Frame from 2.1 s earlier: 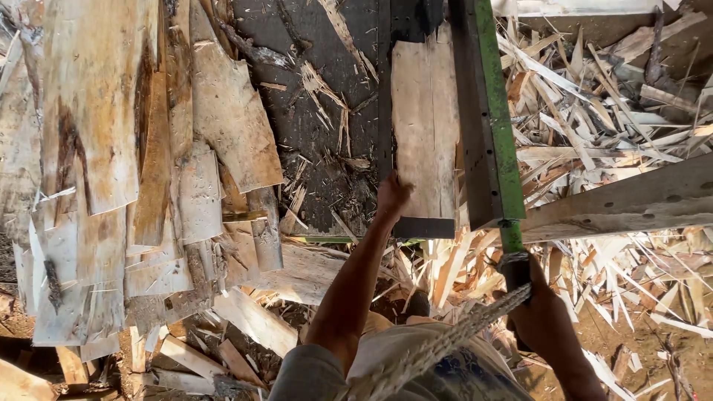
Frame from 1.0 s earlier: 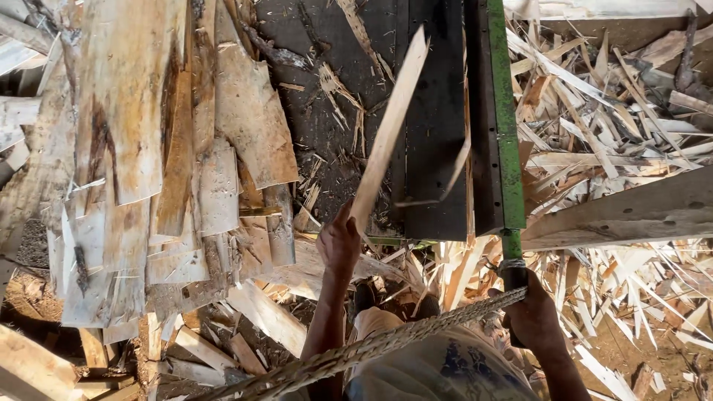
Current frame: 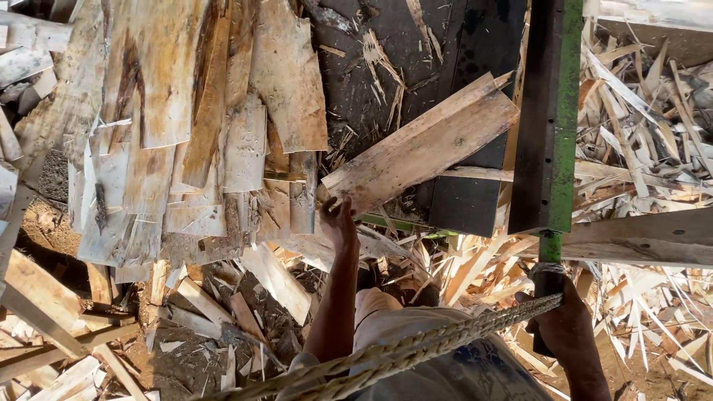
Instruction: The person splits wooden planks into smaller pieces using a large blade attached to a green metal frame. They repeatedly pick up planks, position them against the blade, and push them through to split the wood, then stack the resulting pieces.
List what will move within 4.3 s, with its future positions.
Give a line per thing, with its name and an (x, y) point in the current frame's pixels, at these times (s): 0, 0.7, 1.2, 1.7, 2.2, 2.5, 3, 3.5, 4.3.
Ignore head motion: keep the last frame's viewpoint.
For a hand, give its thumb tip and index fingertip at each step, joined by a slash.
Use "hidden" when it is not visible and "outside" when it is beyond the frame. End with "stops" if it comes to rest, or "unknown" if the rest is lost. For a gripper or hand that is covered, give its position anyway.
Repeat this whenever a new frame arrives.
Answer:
small pale wood veneer piece: (423, 145) (422, 141) (420, 108) (429, 112) (399, 161) (388, 189) (379, 184) (334, 121) (390, 165)
green cutter blade with black handle: (554, 134) (565, 134) (553, 129) (571, 130) (569, 140) (569, 140) (569, 140) (569, 140) (559, 140)
thin wood offcut strip: (477, 174) (477, 174) (477, 174) (477, 174) (473, 182) (465, 189) (450, 202) hidden hidden
left hand: (349, 200)/(339, 200) (372, 135)/(368, 135) (384, 94)/(377, 78) (398, 136)/(417, 122) (379, 149)/(384, 152) (364, 174)/(361, 173) (332, 191)/(324, 198) (310, 144)/(308, 149) (368, 151)/(370, 147)
right hand: (520, 294)/(541, 285) (514, 302)/(542, 284) (514, 308)/(549, 282) (540, 310)/(543, 289) (507, 238)/(520, 235) (528, 214)/(525, 207) (487, 211)/(492, 205) (519, 336)/(528, 324) (551, 293)/(531, 268)

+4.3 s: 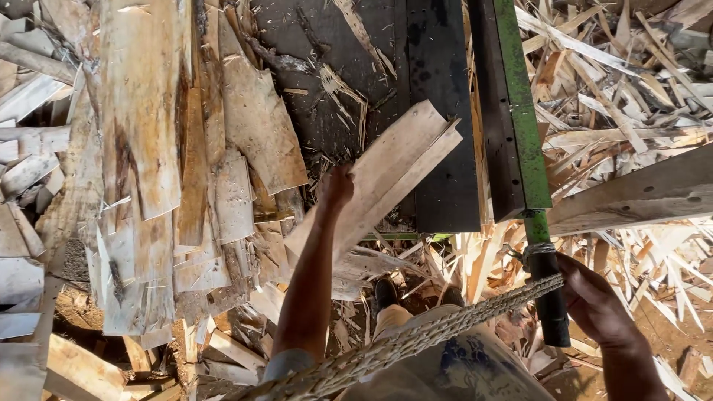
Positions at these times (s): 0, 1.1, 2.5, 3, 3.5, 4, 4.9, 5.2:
small pale wood veneer piece: (377, 180) (360, 151) (443, 126) (461, 110) (459, 97) (449, 114) (388, 152) (395, 169)
green cutter blade with black handle: (518, 120) (503, 114) (519, 107) (515, 108) (528, 90) (506, 110) (516, 136) (529, 136)
left hand: (351, 173)/(353, 168) (361, 161)/(355, 160) (440, 217)/(434, 212) (447, 177)/(444, 177) (443, 168)/(439, 167) (446, 182)/(438, 184) (400, 216)/(399, 206) (417, 237)/(418, 235)
right hand: (564, 272)/(540, 251) (515, 285)/(528, 260) (536, 288)/(544, 246) (518, 273)/(547, 236) (543, 259)/(572, 216) (508, 267)/(524, 250) (539, 297)/(539, 269) (460, 295)/(476, 254)

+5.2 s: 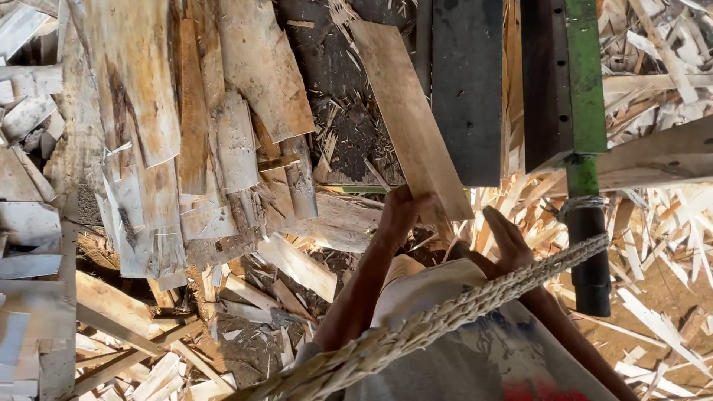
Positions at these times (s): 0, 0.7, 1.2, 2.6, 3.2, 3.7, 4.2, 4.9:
small pale wood veneer piece: (409, 123) (398, 154) (368, 169) (414, 109) (414, 98) (404, 98) (401, 131) (410, 169)
green cutter blade with black handle: (574, 67) (574, 67) (574, 67) (576, 48) (569, 33) (526, 65) (543, 54) (515, 47)
left hand: (432, 197)/(433, 195) (401, 173)/(403, 170) (379, 179)/(375, 178) (395, 113)/(394, 119) (397, 103)/(401, 108) (393, 99)/(403, 103) (386, 127)/(384, 125) (401, 207)/(408, 205)
right hand: (476, 257)/(495, 215) (480, 229)/(475, 219) (464, 225)/(461, 211) (580, 241)/(583, 207) (574, 233)/(609, 201) (521, 240)/(536, 225) (540, 235)/(551, 230) (472, 251)/(464, 239)

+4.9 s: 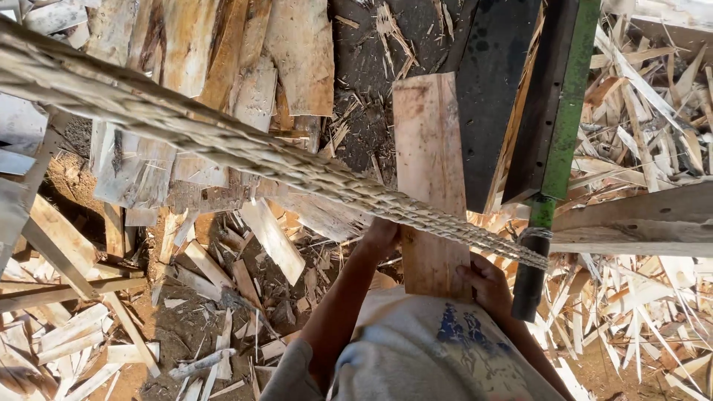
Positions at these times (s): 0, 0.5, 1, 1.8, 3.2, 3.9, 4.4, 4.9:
small pale wood veneer piece: (430, 178) (414, 161) (196, 186) (247, 233) hidden hidden hidden hidden
large forked wood veneer sheet: (178, 39) (178, 39) (178, 39) (178, 39) outside outside (143, 16) (225, 42)
left hand: (407, 210)/(414, 212) (390, 235)/(393, 223) (205, 252)/(215, 239) (223, 244)/(235, 242) (198, 100)/(209, 99) (186, 75)/(197, 75) (200, 150)/(206, 150) (169, 143)/(176, 139)
right hand: (460, 271)/(455, 259) (430, 265)/(427, 252) (287, 236)/(285, 226) (253, 222)/(257, 214) (251, 194)/(254, 189) (218, 127)/(227, 106) (233, 125)/(261, 102) (295, 144)/(307, 142)

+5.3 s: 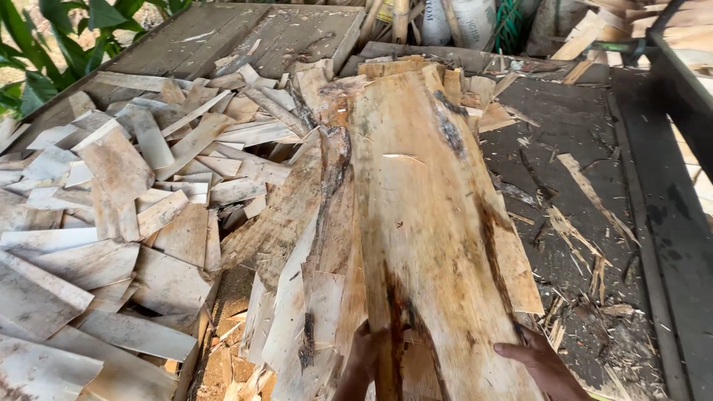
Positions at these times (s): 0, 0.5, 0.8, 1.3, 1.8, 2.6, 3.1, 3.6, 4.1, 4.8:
green cutter blade with black handle: (685, 84) (685, 84) (685, 84) (685, 84) (685, 84) outside outside outside outside outside
large forked wood veneer sheet: (429, 228) (532, 193) (680, 222) (689, 308) (712, 333) outside outside outside outside outside
left hand: (388, 326)/(391, 321) (446, 320)/(447, 309) (511, 321)/(505, 300) (558, 390)/(556, 382) (578, 393)/(570, 381) outside outside outside outside/(686, 390) outside/(647, 388)
right hand: (499, 347)/(514, 325) outside/(577, 368) outside outside outside outside outside outside outside outside

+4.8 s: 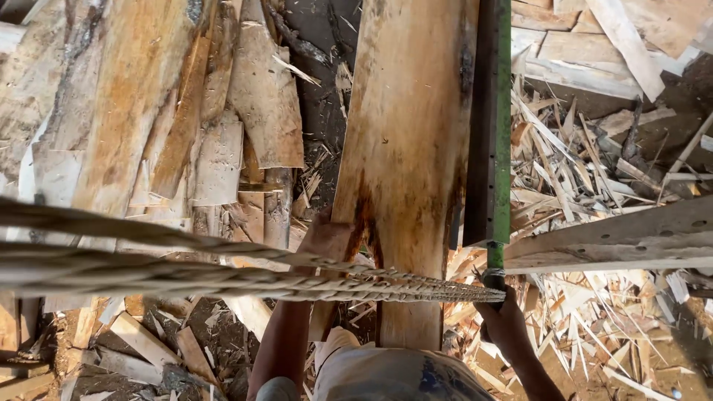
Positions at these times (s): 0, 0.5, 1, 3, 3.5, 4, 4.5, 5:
green cutter blade with black handle: (495, 134) (479, 147) (511, 172) (514, 183) (514, 183) (514, 183) (514, 183) hidden
large forked wood veneer sheet: (407, 134) (399, 145) (403, 155) (387, 170) (409, 154) (394, 126) (352, 142) (335, 137)
left hand: (349, 229)/(353, 218) (347, 233)/(349, 216) (343, 206)/(345, 203) (301, 271)/(306, 256) (325, 225)/(332, 210) (326, 174)/(330, 159) (302, 192)/(302, 183) (305, 202)/(301, 193)
right hand: (478, 302)/(491, 291) (463, 309)/(472, 303) (495, 313)/(498, 300) unknown

